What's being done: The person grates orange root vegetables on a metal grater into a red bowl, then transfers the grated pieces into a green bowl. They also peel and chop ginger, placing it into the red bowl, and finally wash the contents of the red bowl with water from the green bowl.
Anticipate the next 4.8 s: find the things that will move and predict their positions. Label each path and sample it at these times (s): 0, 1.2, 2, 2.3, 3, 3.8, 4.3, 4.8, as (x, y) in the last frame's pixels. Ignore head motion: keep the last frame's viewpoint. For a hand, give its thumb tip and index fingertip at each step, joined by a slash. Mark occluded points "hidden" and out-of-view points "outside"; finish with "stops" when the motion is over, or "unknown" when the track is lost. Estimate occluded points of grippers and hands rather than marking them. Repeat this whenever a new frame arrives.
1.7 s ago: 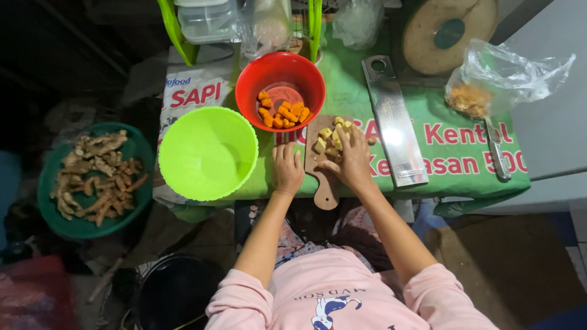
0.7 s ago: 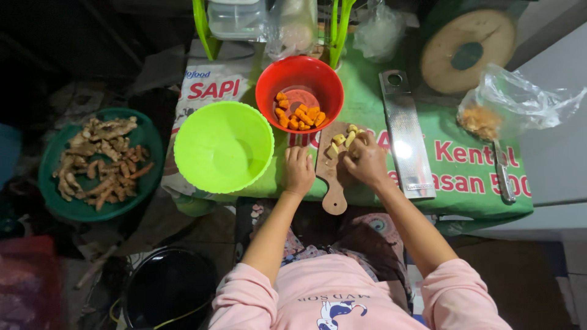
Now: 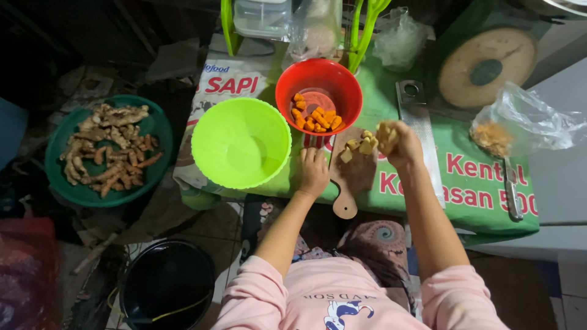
chopped yellow ginger pieces: (383, 138) (326, 96) stops
right hand: (389, 126)/(384, 130) (334, 79)/(328, 79) (334, 151)/(347, 139) (346, 148)/(350, 143) (342, 147)/(352, 141) (330, 102)/(333, 89) (342, 91)/(340, 86) (356, 169)/(363, 152)

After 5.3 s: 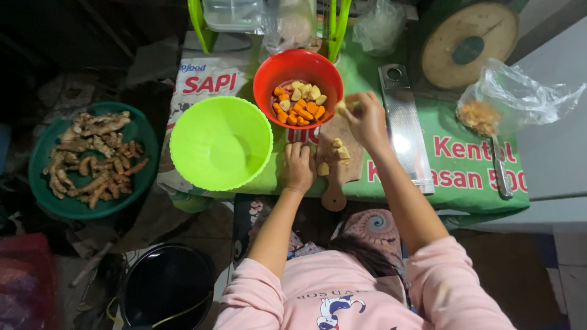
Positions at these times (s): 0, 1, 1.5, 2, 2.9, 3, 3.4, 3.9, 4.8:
right hand: (341, 112)/(346, 102) (327, 178)/(324, 163) (332, 100)/(335, 91) (334, 102)/(329, 98) (348, 110)/(341, 103) (349, 128)/(348, 122) (341, 149)/(351, 136) (325, 94)/(324, 88) (344, 130)/(344, 126)

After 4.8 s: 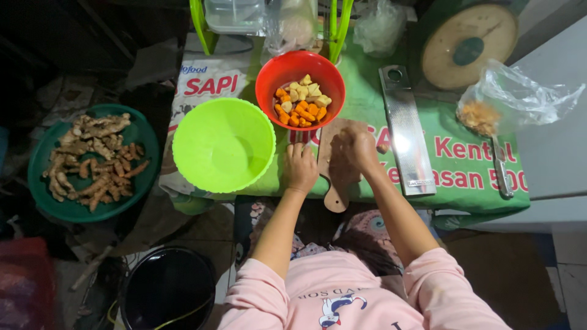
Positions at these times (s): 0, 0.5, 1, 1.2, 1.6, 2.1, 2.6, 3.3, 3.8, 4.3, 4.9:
steel kitchen knife: (499, 162) (499, 162) (499, 162) (499, 162) (503, 137) (547, 119) (481, 98) (537, 130) (519, 127) (404, 146) (375, 146)
clear plastic bag of peels: (510, 101) (510, 101) (510, 101) (510, 101) (510, 101) (510, 101) (503, 100) (471, 127) (460, 115) (345, 147) (342, 149)
left hand: (313, 156)/(310, 150) (314, 157)/(312, 148) (314, 157)/(310, 152) (312, 153)/(310, 147) (320, 153)/(317, 146) (373, 161)/(373, 136) (375, 153)/(381, 146) (471, 107)/(425, 97) (426, 106)/(433, 106) (309, 138)/(310, 133) (325, 152)/(328, 137)
right hand: (343, 134)/(343, 130) (323, 95)/(322, 92) (384, 127)/(385, 117) (444, 148)/(452, 139) (486, 168)/(490, 155) (505, 139)/(510, 129) (471, 119)/(504, 95) (486, 141)/(515, 132) (495, 126)/(490, 119) (384, 148)/(383, 151) (356, 153)/(354, 143)

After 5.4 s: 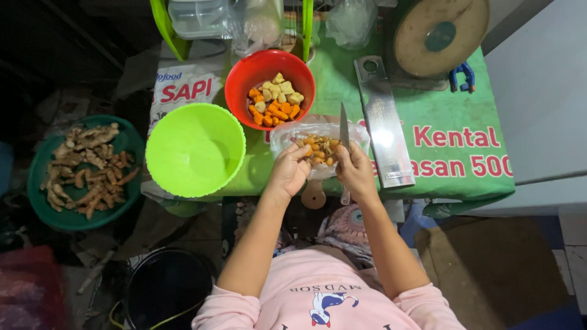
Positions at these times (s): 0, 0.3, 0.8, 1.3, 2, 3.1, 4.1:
steel kitchen knife: (345, 147) (333, 148) (313, 159) (313, 158) (316, 157) (331, 152) (313, 156)
right hand: (339, 146)/(332, 143) (325, 152)/(328, 137) (319, 166)/(319, 146) (318, 167)/(316, 145) (320, 167)/(317, 148) (336, 151)/(327, 140) (318, 168)/(316, 151)

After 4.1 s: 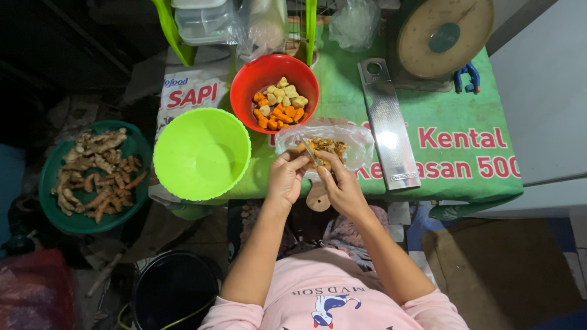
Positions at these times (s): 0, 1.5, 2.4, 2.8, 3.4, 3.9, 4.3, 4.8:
steel kitchen knife: (314, 159) (326, 157) (314, 157) (317, 161) (317, 160) (327, 154) (314, 161) (315, 157)
right hand: (319, 170)/(317, 154) (330, 157)/(322, 144) (319, 167)/(317, 152) (320, 169)/(315, 150) (322, 167)/(316, 150) (332, 151)/(322, 145) (319, 171)/(315, 151) (318, 165)/(314, 152)

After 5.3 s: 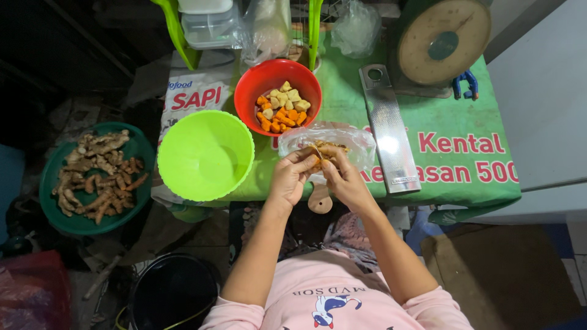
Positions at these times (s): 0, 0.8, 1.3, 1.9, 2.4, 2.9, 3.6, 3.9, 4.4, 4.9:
small turmeric root piece: (313, 160) (307, 148) (307, 149) (307, 150) (309, 153) (316, 158) (310, 148) (311, 159) (310, 149) (309, 154)

